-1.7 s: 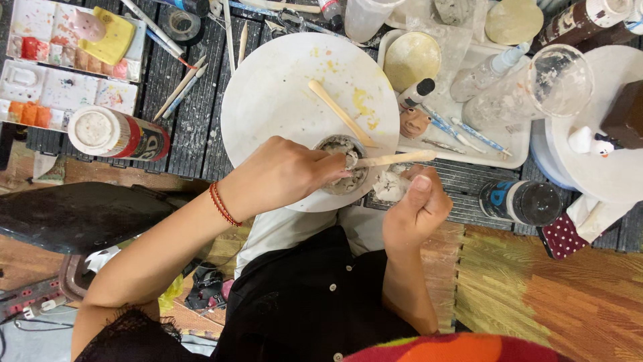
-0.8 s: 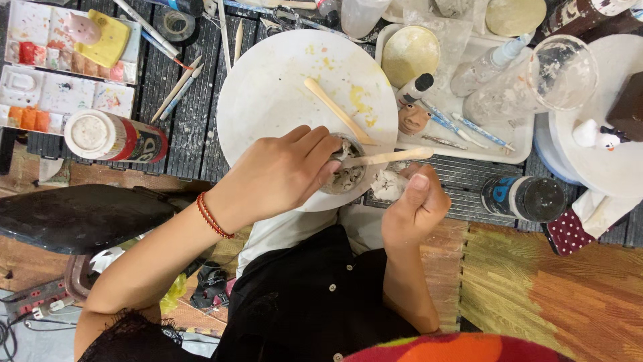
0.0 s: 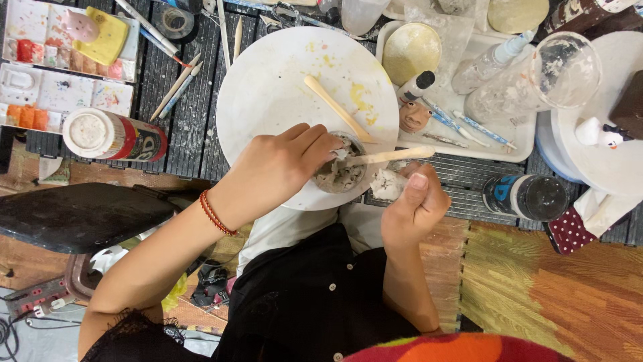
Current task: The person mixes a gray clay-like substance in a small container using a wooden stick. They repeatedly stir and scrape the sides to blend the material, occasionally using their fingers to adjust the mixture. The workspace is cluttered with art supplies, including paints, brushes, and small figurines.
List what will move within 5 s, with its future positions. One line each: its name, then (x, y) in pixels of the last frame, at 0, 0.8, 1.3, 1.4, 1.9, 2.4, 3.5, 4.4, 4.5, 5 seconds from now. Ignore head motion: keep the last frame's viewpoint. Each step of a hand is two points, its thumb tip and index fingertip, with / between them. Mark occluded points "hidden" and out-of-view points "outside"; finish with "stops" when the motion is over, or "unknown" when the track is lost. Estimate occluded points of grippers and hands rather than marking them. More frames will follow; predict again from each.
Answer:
left hand: (324, 162)/(330, 141) (316, 163)/(338, 143) (332, 170)/(336, 153) (327, 168)/(336, 151) (321, 169)/(329, 159) (330, 167)/(339, 144) (336, 175)/(332, 155) (335, 174)/(328, 156) (331, 174)/(332, 151) (342, 168)/(319, 153)

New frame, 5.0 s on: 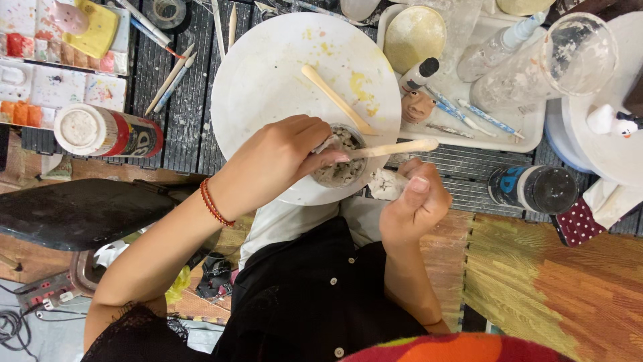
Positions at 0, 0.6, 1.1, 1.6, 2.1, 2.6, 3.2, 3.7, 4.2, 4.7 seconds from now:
lump of gray clay: (387, 184) (387, 185) (388, 184) (387, 184) (386, 184) (386, 184) (384, 184) (358, 172) (308, 126) (309, 135)
left hand: (342, 163)/(318, 147) (320, 161)/(331, 145) (310, 160)/(330, 145) (303, 160)/(338, 131) (322, 169)/(331, 146) (323, 166)/(342, 144) (343, 180)/(345, 143) (369, 194)/(361, 154) (316, 136)/(312, 109) (319, 144)/(311, 119)
right hand: (422, 184)/(408, 193) (423, 182)/(408, 194) (424, 183)/(408, 193) (423, 182)/(408, 193) (422, 180)/(406, 190) (423, 182)/(406, 191) (422, 179)/(405, 192) (393, 160)/(374, 167) (336, 165)/(354, 160) (340, 159)/(366, 170)

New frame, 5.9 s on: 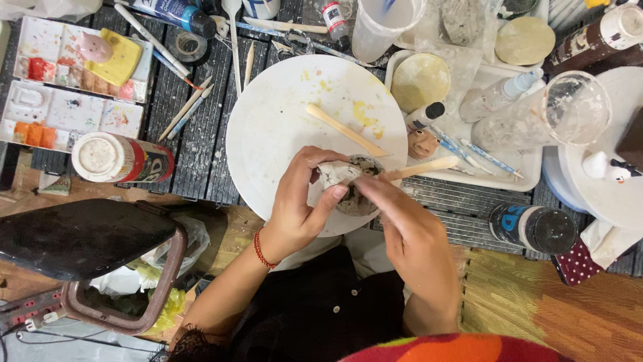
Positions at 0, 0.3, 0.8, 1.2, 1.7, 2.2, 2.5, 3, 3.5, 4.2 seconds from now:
lump of gray clay: (338, 174) (354, 198) (356, 196) (324, 169) stops
left hand: (345, 189)/(336, 159) (354, 208)/(353, 184) (352, 204)/(359, 189) (320, 175)/(331, 165) (319, 176)/(331, 165) (318, 174)/(332, 162) stops
right hand: (375, 202)/(368, 177) (356, 198)/(370, 193) (389, 182)/(376, 206) (364, 187)/(375, 187) (350, 195)/(371, 193) (359, 193)/(377, 182) (365, 196)/(366, 173) (363, 190)/(373, 187) (381, 197)/(376, 177) (374, 201)/(388, 198)

